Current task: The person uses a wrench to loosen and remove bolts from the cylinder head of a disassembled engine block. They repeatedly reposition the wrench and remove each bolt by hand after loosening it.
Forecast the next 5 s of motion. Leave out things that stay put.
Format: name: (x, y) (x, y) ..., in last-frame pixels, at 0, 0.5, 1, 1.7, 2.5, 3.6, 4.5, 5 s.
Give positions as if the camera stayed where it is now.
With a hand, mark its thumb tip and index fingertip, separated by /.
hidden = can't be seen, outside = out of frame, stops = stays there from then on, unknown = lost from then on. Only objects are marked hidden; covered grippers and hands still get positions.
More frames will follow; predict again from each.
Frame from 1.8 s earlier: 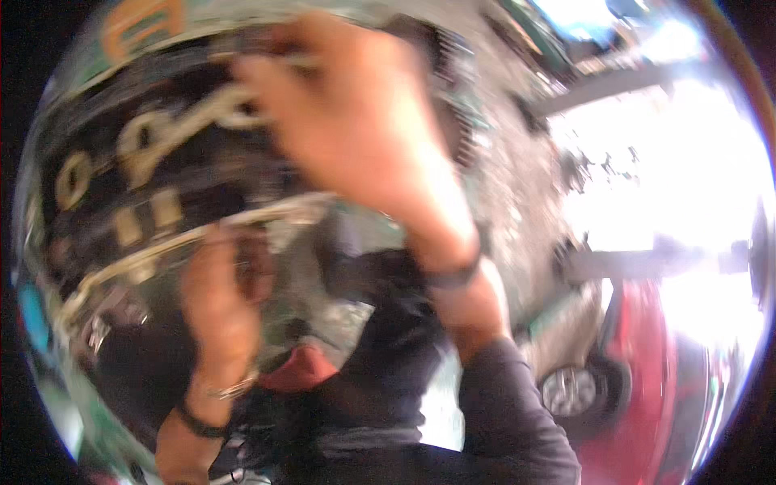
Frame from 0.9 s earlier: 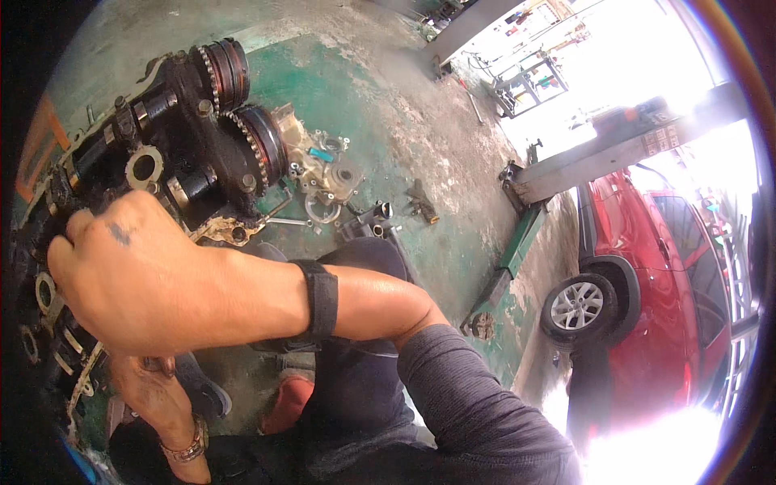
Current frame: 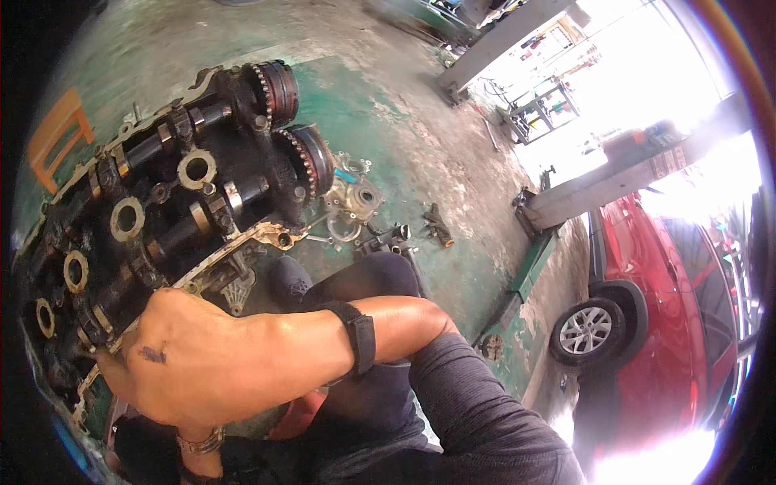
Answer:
metal combination wrench: hidden (140, 176) (147, 223) (146, 235) (134, 260) (119, 330) (79, 330) (61, 330)
dark hex camshaft cap bolt: hidden (87, 296) (87, 296) (88, 291) (85, 294) (67, 323) hidden hidden
left hand: (161, 328)/(178, 324) (175, 303)/(210, 305) (181, 296)/(216, 303) (180, 296)/(213, 302) (177, 297)/(212, 303) (204, 322)/(199, 321) (179, 290)/(195, 290) (164, 291)/(198, 309)
right hand: (183, 410)/(119, 338) (173, 146)/(175, 143) (162, 178)/(169, 187) (160, 198)/(160, 199) (158, 258)/(146, 247) (191, 406)/(156, 392) unknown

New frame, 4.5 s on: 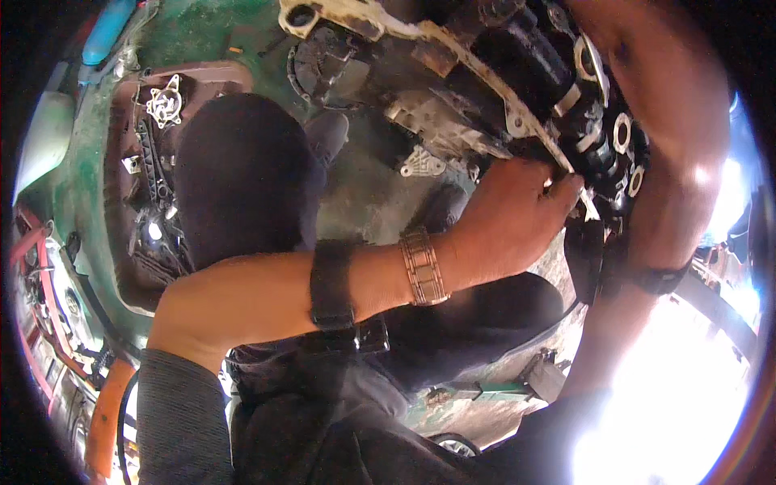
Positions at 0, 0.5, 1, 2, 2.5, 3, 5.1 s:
metal combination wrench: (599, 106) (597, 63) (601, 43) (617, 46) (625, 56) (631, 74) hidden
left hand: (565, 191)/(550, 195) (573, 182)/(544, 209) (568, 183)/(538, 209) (570, 175)/(544, 216) (568, 176)/(548, 215) (564, 179)/(541, 211) (543, 113)/(552, 191)

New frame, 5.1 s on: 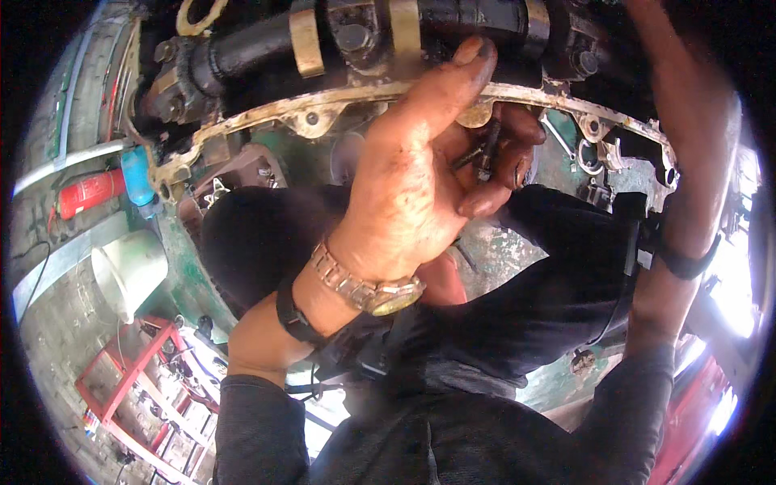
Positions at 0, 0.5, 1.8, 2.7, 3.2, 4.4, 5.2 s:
handful of dark bolts: (485, 150) (470, 148) (473, 146) (468, 152) (480, 157) hidden hidden
dark hex camshaft cap bolt: hidden (168, 56) (168, 56) (168, 56) (168, 56) (173, 52) (203, 37)
left hand: (410, 37)/(516, 115) (387, 30)/(505, 105) (392, 29)/(503, 106) (400, 43)/(486, 95) (479, 74)/(523, 131) (376, 73)/(281, 5) (363, 62)/(295, 7)

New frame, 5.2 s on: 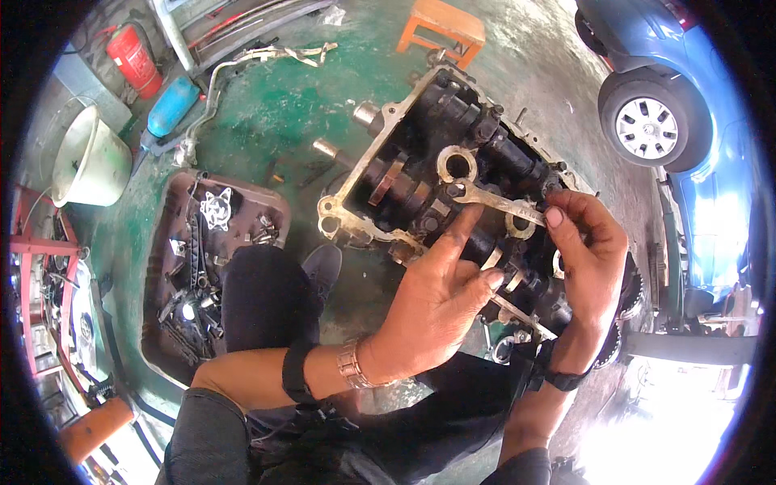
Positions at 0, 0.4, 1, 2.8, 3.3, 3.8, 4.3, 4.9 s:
metal combination wrench: (514, 209) (515, 203) (526, 212) (512, 213) (501, 215) (481, 246) (449, 258) (300, 200)
left hand: (496, 278)/(474, 209) (499, 276)/(474, 205) (500, 276)/(475, 205) (497, 286)/(484, 218) (493, 280)/(485, 228) (493, 287)/(494, 244) (492, 307)/(493, 254) (501, 290)/(505, 248)
right hand: (552, 214)/(553, 203) (547, 194)/(560, 176) (543, 223)/(553, 207) (535, 235)/(535, 212) (526, 242)/(528, 217) (494, 327)/(490, 316) (421, 353)/(405, 325) (317, 210)/(312, 182)

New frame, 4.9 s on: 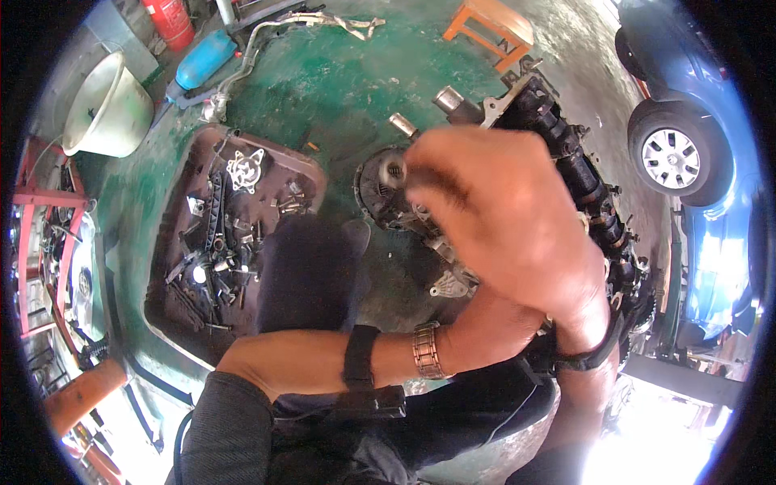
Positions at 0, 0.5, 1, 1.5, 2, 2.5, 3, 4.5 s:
metal combination wrench: (406, 176) (558, 140) (580, 175) (572, 239) (531, 275) (439, 181) (575, 152) (507, 249)
dark hex camshaft cap bolt: (541, 193) (544, 194) (531, 183) (527, 180) (535, 187) (543, 191) stops
left hand: (556, 291)/(564, 253) (552, 274)/(555, 248) (553, 272)/(550, 245) (549, 271)/(547, 245) (547, 270)/(549, 243) (555, 291)/(560, 252) (554, 277)/(554, 254) (551, 292)/(559, 266)
right hand: (422, 190)/(424, 160) (551, 112)/(580, 81) (600, 163)/(621, 146) (597, 295)/(610, 268) (500, 363)/(507, 335) (442, 196)/(446, 167) (575, 114)/(594, 111) (456, 319)/(465, 284)

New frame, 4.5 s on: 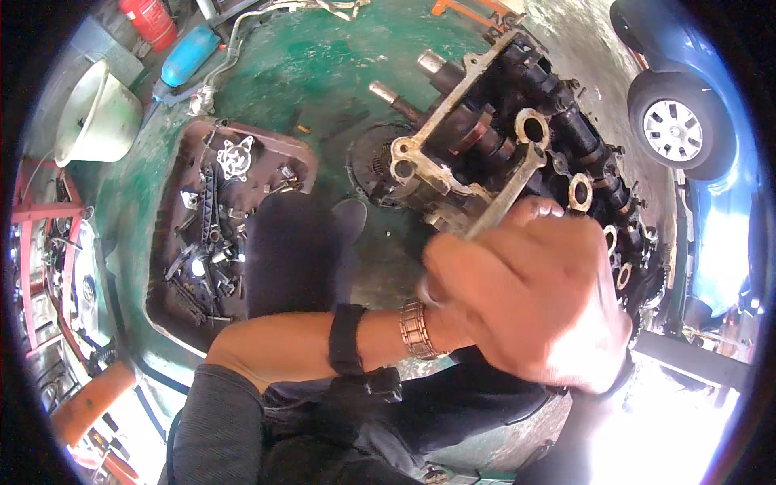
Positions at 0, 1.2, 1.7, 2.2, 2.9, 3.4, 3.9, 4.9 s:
metal combination wrench: (497, 211) (596, 155) (562, 217) (422, 229) (654, 160) (656, 259) (601, 230) (577, 228)
handful of dark bolts: hidden hidden hidden hidden (509, 239) (507, 231) (504, 231) (503, 253)
dark hex camshaft cap bolt: (537, 152) (534, 146) (525, 135) (528, 140) (535, 151) stops
left hand: (554, 262)/(561, 233) (558, 244)/(557, 224) (565, 232)/(567, 222) (540, 236)/(544, 244) (545, 196)/(563, 221) (516, 143)/(563, 206) (521, 146)/(564, 203) (536, 191)/(554, 211)
right hand: (445, 293)/(451, 251) (631, 154)/(645, 154) (575, 303)/(588, 277) (471, 232)/(469, 195) (682, 154)/(668, 145) (643, 301)/(649, 251) (629, 298)/(624, 251) (586, 263)/(593, 244)

